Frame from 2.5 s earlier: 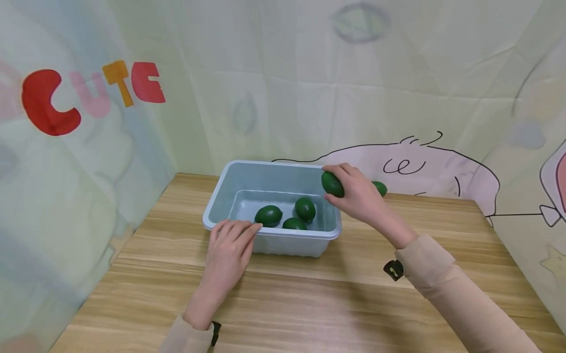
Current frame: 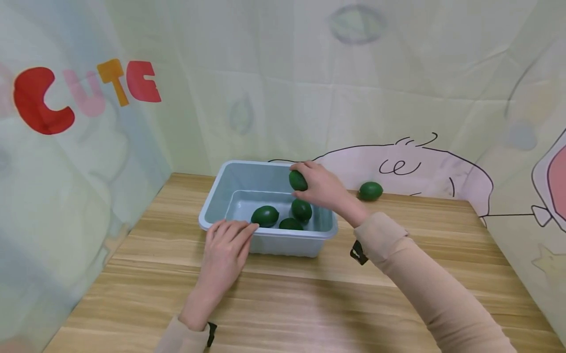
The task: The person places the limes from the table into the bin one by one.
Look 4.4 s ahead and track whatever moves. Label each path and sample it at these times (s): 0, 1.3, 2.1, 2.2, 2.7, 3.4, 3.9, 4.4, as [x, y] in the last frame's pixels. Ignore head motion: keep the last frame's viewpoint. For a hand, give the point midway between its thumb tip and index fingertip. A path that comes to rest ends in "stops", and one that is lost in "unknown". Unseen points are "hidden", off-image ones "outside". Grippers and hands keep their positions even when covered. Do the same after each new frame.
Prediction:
green lime: [299, 180] [283, 209] stops
right hand: [281, 181] [286, 187] [295, 190] [297, 189] [312, 186] [329, 189] [335, 192] [340, 193]

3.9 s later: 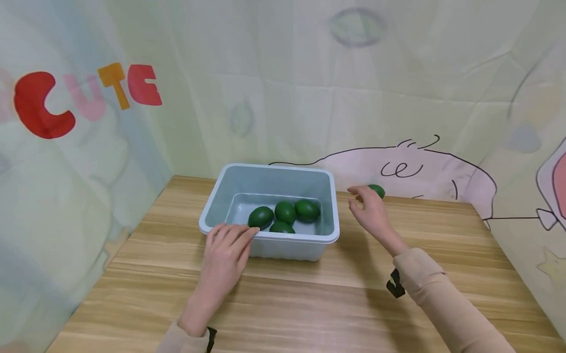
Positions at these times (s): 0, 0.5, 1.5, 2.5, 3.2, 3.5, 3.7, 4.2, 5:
green lime: [376, 192] [376, 192] [368, 194] [368, 194] [365, 195] [365, 195] [366, 197] [367, 199] [366, 203]
right hand: [337, 194] [341, 195] [353, 195] [357, 193] [354, 194] [354, 194] [354, 195] [355, 199] [352, 201]

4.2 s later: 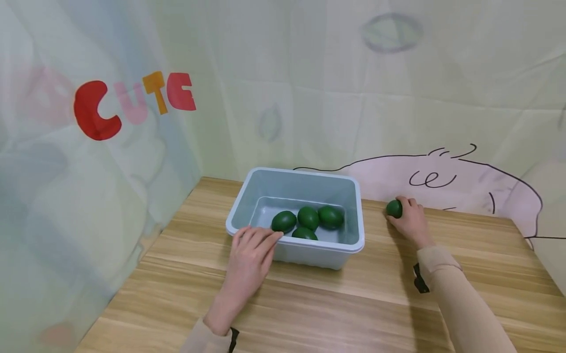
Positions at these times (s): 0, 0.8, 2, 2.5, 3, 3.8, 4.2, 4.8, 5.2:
green lime: [394, 208] [393, 212] [394, 214] [395, 215] [397, 214] [396, 212] [393, 210] [380, 205] [373, 203]
right hand: [381, 207] [377, 209] [377, 210] [377, 212] [378, 210] [375, 210] [372, 208] [359, 204] [351, 202]

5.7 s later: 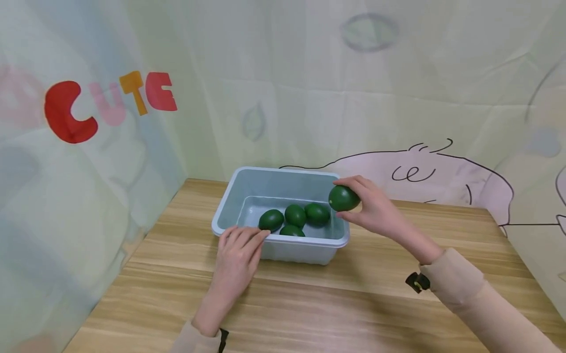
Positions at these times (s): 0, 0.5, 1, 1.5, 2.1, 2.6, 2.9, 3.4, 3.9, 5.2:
green lime: [344, 198] [332, 200] [326, 205] [321, 234] stops
right hand: [325, 199] [312, 202] [307, 207] [310, 203] [319, 203] [324, 200] [328, 200] [348, 204] [364, 218] unknown

